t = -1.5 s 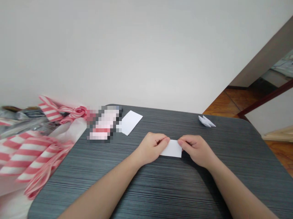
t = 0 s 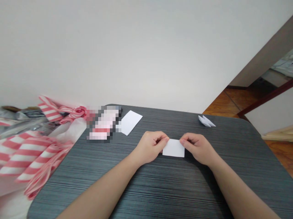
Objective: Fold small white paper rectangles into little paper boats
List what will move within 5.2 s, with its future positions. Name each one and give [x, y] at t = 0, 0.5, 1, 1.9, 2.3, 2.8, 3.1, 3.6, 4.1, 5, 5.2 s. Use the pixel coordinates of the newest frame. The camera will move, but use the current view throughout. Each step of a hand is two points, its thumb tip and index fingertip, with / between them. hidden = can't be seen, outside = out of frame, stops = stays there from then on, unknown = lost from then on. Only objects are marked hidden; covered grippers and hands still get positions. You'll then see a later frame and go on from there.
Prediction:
small folded white paper: [174, 148] [172, 144] [172, 149] [175, 146] [175, 149] [174, 145] [176, 146] [173, 146] [174, 139] stops
left hand: [168, 139]/[167, 147] [163, 136]/[164, 143] [171, 143]/[171, 147] [167, 137]/[165, 144] [169, 139]/[168, 147] [166, 136]/[164, 144] [166, 138]/[165, 145] [170, 140]/[169, 145] [169, 138]/[166, 142] [170, 139]/[171, 140] [170, 140]/[171, 137]
right hand: [180, 141]/[182, 148] [190, 133]/[186, 137] [178, 143]/[179, 148] [182, 141]/[185, 147] [178, 143]/[179, 148] [181, 139]/[184, 145] [184, 137]/[186, 143] [181, 139]/[178, 140] [179, 141]/[178, 143] [182, 141]/[176, 140] [178, 142]/[176, 138]

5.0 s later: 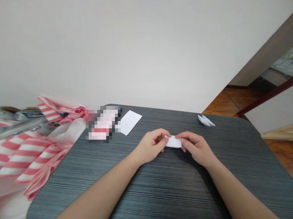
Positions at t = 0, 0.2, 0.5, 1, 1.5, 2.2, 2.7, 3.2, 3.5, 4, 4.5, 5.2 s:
small folded white paper: [173, 142] [173, 141] [174, 139] [173, 138] [174, 137] [175, 144] [177, 150] [176, 149] [176, 148] [175, 146] [174, 144] [172, 152]
left hand: [169, 139]/[170, 140] [169, 140]/[170, 136] [170, 139]/[170, 141] [168, 137]/[168, 141] [169, 138]/[168, 141] [172, 143]/[172, 152] [174, 146]/[173, 157] [173, 147]/[171, 154] [172, 146]/[170, 152] [172, 145]/[169, 151] [169, 143]/[168, 150] [172, 147]/[170, 153]
right hand: [181, 140]/[175, 140] [178, 142]/[175, 138] [178, 140]/[176, 135] [177, 140]/[178, 147] [178, 139]/[180, 147] [177, 141]/[173, 140] [174, 143]/[174, 147] [175, 142]/[175, 147] [176, 142]/[176, 148] [177, 141]/[178, 147] [179, 141]/[180, 147] [176, 146]/[178, 152]

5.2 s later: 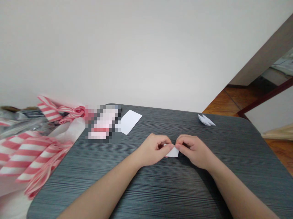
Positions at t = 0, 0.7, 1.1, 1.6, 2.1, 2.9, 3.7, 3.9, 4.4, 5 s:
small folded white paper: [172, 151] [173, 148] [172, 146] [173, 144] [177, 143] [174, 142] stops
left hand: [173, 147]/[170, 152] [170, 141]/[169, 149] [170, 140]/[168, 148] [168, 138]/[166, 147] [172, 146]/[171, 154] [171, 142]/[169, 150] [170, 139]/[175, 139] [171, 140]/[176, 140] [171, 141]/[174, 146] [174, 145]/[176, 147]
right hand: [176, 146]/[179, 152] [178, 143]/[180, 149] [179, 142]/[181, 148] [180, 139]/[182, 145] [180, 137]/[180, 139] [176, 142]/[174, 142] [174, 151]/[172, 145] [175, 148]/[173, 147] [176, 143]/[176, 147] [176, 141]/[175, 141]

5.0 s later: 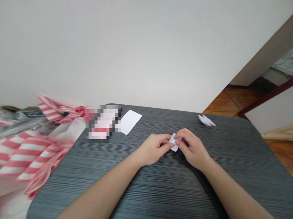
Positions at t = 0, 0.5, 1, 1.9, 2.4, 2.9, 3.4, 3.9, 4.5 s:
left hand: [174, 145]/[176, 148] [172, 143]/[177, 143] [172, 143]/[174, 146] [173, 143]/[174, 150] [172, 142]/[171, 154] [174, 146]/[170, 156] stops
right hand: [176, 142]/[175, 141] [175, 144]/[176, 143] [175, 143]/[177, 144] [176, 142]/[177, 144] [176, 140]/[178, 143] [176, 139]/[179, 143] [176, 140]/[178, 144] [176, 141]/[178, 144] [175, 143]/[178, 148]

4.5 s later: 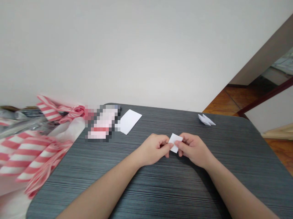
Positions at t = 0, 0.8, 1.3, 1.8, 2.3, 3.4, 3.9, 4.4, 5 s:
left hand: [173, 146]/[169, 155] [174, 145]/[171, 155] [172, 145]/[170, 156] [171, 143]/[169, 154] [171, 143]/[169, 152] [171, 144]/[169, 154] [171, 142]/[171, 146] [170, 139]/[168, 145] [169, 140]/[173, 138]
right hand: [174, 143]/[177, 148] [174, 144]/[177, 150] [174, 145]/[175, 150] [176, 141]/[178, 148] [178, 138]/[182, 146] [177, 139]/[179, 147] [177, 138]/[180, 147] [175, 143]/[176, 146] [175, 143]/[173, 143]

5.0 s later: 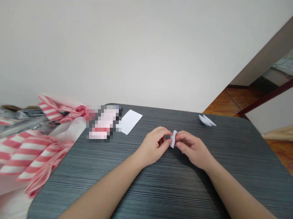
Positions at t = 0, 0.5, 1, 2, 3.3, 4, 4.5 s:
left hand: [170, 140]/[174, 138] [171, 138]/[174, 136] [170, 136]/[168, 137] [175, 146]/[171, 137] [173, 142]/[170, 140] stops
right hand: [176, 144]/[174, 143] [177, 144]/[171, 141] [177, 145]/[172, 140] [178, 141]/[178, 141] [177, 140]/[178, 145] [176, 142]/[176, 147] [176, 142]/[177, 148]

